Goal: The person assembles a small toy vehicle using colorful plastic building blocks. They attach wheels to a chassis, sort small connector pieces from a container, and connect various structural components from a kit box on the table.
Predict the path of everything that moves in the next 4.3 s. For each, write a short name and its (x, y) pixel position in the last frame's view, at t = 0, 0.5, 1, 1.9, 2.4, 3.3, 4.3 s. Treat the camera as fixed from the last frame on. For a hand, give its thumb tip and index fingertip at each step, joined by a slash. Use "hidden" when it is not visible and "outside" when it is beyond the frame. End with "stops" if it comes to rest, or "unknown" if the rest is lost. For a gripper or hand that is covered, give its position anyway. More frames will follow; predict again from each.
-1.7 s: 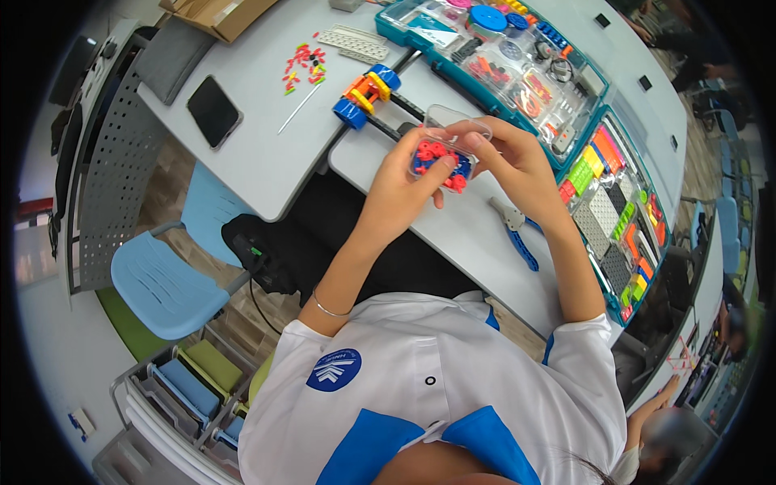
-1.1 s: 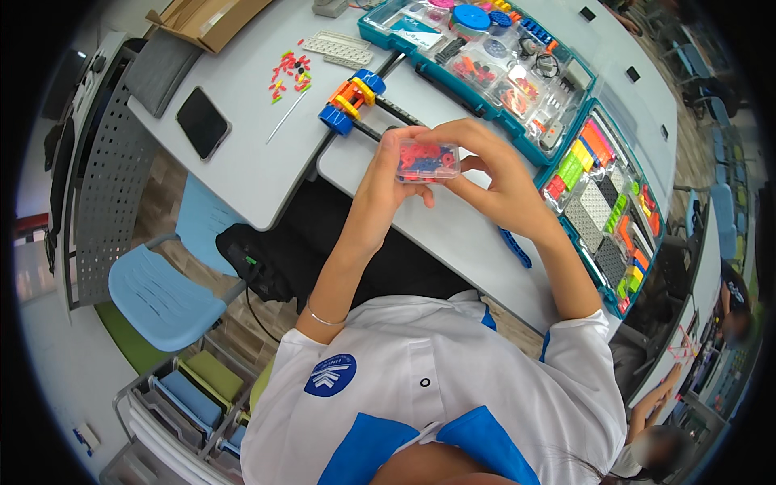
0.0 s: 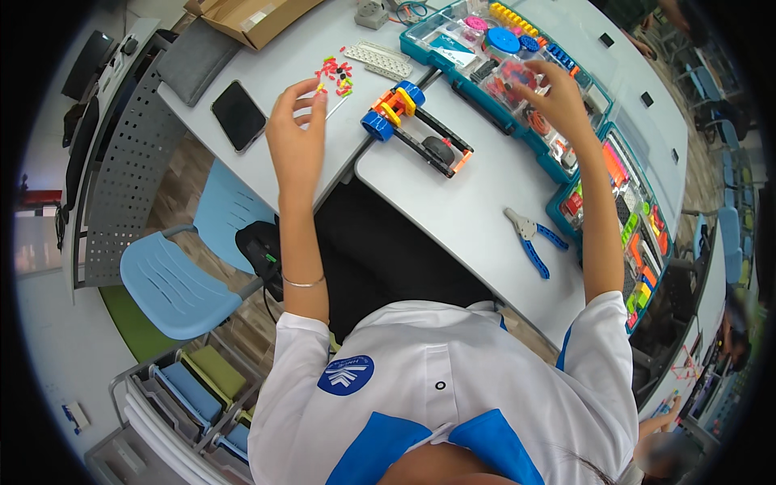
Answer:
clear box of red and black small parts: (497, 89) (497, 89) (497, 89) (498, 84) (504, 82) (506, 112) (484, 154)
left hand: (327, 94)/(321, 81) (333, 70)/(333, 62) (339, 70)/(337, 66) (343, 74)/(341, 69) (323, 59)/(321, 58) (362, 52)/(373, 48) (498, 167)/(495, 146)
right hand: (515, 86)/(526, 67) (516, 88)/(530, 68) (516, 87)/(524, 76) (493, 92)/(510, 83) (499, 86)/(517, 95) (507, 126)/(510, 101) (499, 181)/(502, 153)

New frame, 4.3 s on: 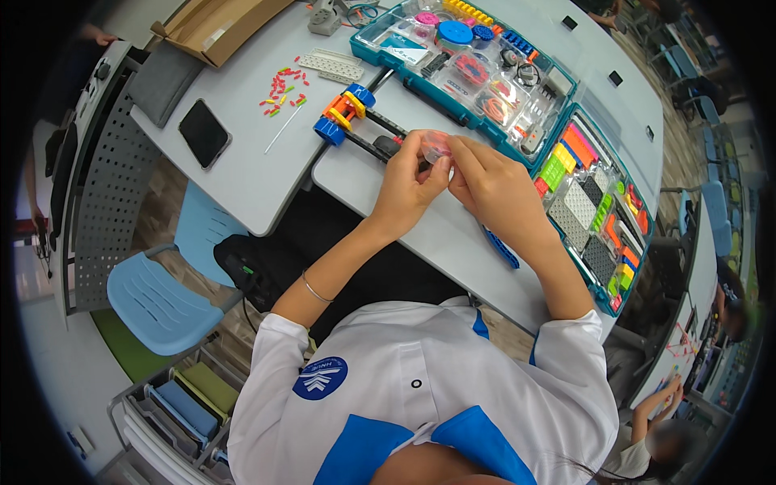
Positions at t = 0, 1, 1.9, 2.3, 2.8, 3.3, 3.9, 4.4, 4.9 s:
clear box of red and black small parts: (435, 148) (444, 148) (435, 141) (437, 147) (461, 75) (451, 82) stops
clear box of red and yellow pins: (503, 90) (503, 90) (503, 90) (503, 90) (503, 90) (503, 90) (503, 90) (511, 88) (510, 64)
toy vehicle chassis with blue wheels: (366, 129) (366, 129) (366, 129) (366, 129) (366, 129) (366, 129) (366, 129) (366, 129) (392, 140)
left hand: (450, 159)/(448, 138) (402, 128)/(419, 103) (403, 122)/(427, 125) (420, 145)/(421, 133) (291, 95)/(286, 76) (259, 112)/(253, 97) (267, 110)/(266, 97) (267, 107)/(257, 88) (371, 119)/(370, 94)
right hand: (453, 173)/(453, 145) (467, 117)/(445, 120) (443, 162)/(433, 116) (442, 168)/(430, 122) (455, 88)/(462, 58) (458, 98)/(455, 86) (507, 106)/(514, 86) (500, 97)/(504, 71) (506, 69)/(514, 59)

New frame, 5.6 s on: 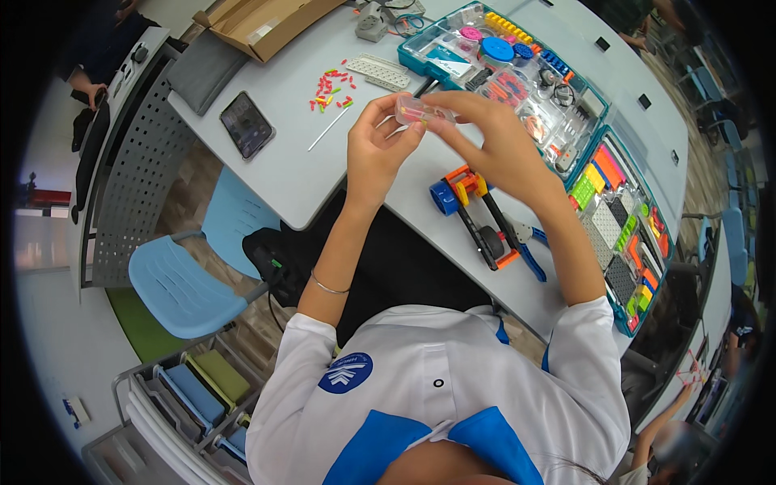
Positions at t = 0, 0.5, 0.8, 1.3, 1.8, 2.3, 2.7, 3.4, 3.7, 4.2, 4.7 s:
clear box of red and yellow pins: (423, 114) (409, 130) (395, 129) (323, 145) (287, 151) (285, 151) (286, 152) (292, 111) (299, 102) (296, 104) (301, 101)
toy vehicle chassis with blue wheels: (475, 216) (475, 216) (475, 216) (481, 196) (458, 205) stops
bunch of small red and yellow-green pins: (332, 89) (332, 89) (332, 89) (332, 89) (332, 89) (321, 90) (312, 89) (308, 66) (287, 84) (288, 97) (297, 92)
left hand: (424, 127)/(409, 95) (421, 144)/(408, 118) (398, 140)/(367, 106) (337, 156)/(311, 121) (308, 161)/(277, 138) (304, 161)/(276, 140) (304, 161)/(277, 140) (312, 113)/(288, 98) (313, 106)/(293, 93) (315, 104)/(299, 89) (320, 107)/(295, 88)
right hand: (436, 124)/(433, 98) (428, 145)/(433, 118) (472, 242)/(475, 197) (492, 221)/(480, 192) (337, 63)/(330, 58) (314, 106)/(325, 82) (308, 93)/(316, 83) (300, 55)/(311, 63) (278, 76)/(292, 82) (285, 95)/(294, 87) (287, 85)/(301, 87)

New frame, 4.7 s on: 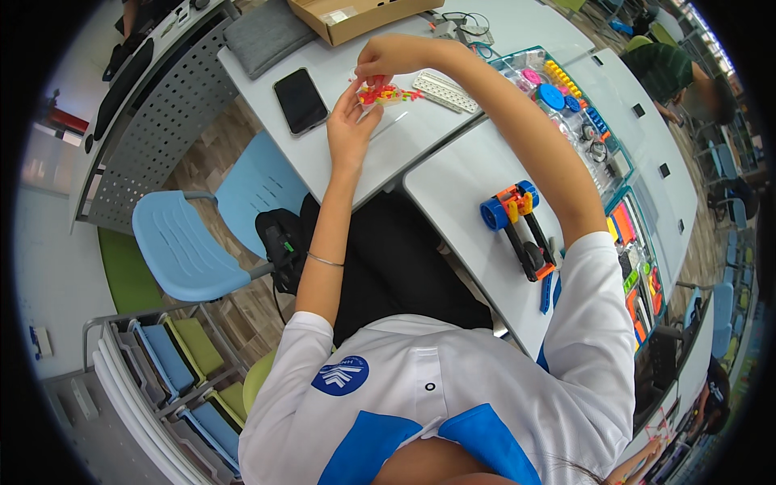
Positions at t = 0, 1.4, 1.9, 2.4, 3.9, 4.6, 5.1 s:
clear box of red and yellow pins: (378, 95) (347, 96) (349, 97) (359, 99) (344, 96) (346, 99) (354, 98)
left hand: (383, 105)/(360, 81) (356, 105)/(326, 84) (358, 107)/(330, 85) (367, 110)/(341, 86) (351, 107)/(322, 89) (353, 110)/(325, 90) (361, 110)/(334, 88)
right hand: (356, 75)/(366, 81) (365, 97)/(385, 72) (362, 78)/(376, 70) (350, 47)/(373, 65) (343, 74)/(346, 69) (391, 88)/(389, 84) (403, 94)/(389, 83)

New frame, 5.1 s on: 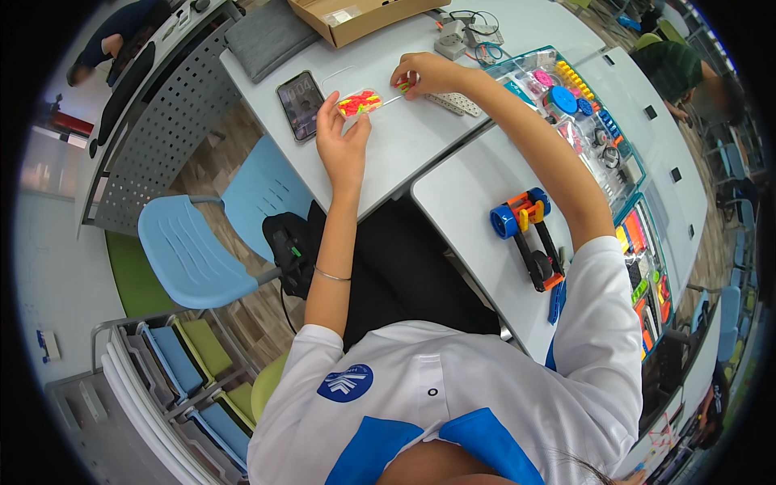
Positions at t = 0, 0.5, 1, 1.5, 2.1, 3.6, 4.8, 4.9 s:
clear box of red and yellow pins: (359, 103) (369, 105) (395, 106) (452, 113) (488, 123) (504, 141) (509, 139) (501, 144)
left hand: (366, 115)/(338, 92) (376, 117)/(351, 91) (400, 120)/(379, 90) (455, 127)/(436, 90) (488, 140)/(475, 95) (400, 79)/(403, 72) (467, 83)/(476, 76) (415, 60)/(421, 50)
right hand: (410, 96)/(395, 85) (400, 85)/(398, 82) (401, 81)/(399, 81) (463, 101)/(456, 90) (499, 101)/(496, 111) (518, 122)/(510, 135) stops

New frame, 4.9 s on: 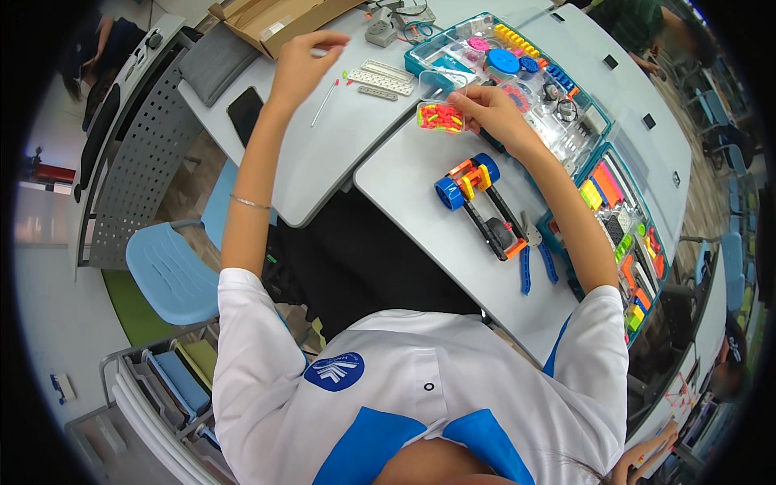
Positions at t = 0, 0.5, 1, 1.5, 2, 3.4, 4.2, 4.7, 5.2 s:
clear box of red and yellow pins: (440, 118) (442, 116) (440, 119) (438, 121) (437, 122) (428, 130) (432, 125) (474, 144) (555, 150)
left hand: (342, 55)/(347, 44) (349, 82)/(350, 70) (343, 78)/(344, 74) (338, 80)/(340, 75) (387, 78)/(389, 74) (339, 84)/(337, 80) (434, 153)/(425, 83) (470, 163)/(474, 128) (484, 152)/(494, 111)
right hand: (451, 93)/(449, 108) (452, 94)/(451, 109) (450, 97)/(453, 116) (447, 99)/(454, 119) (446, 100)/(449, 117) (436, 107)/(435, 120) (444, 101)/(437, 111) (484, 181)/(481, 130) (542, 156)/(540, 130)

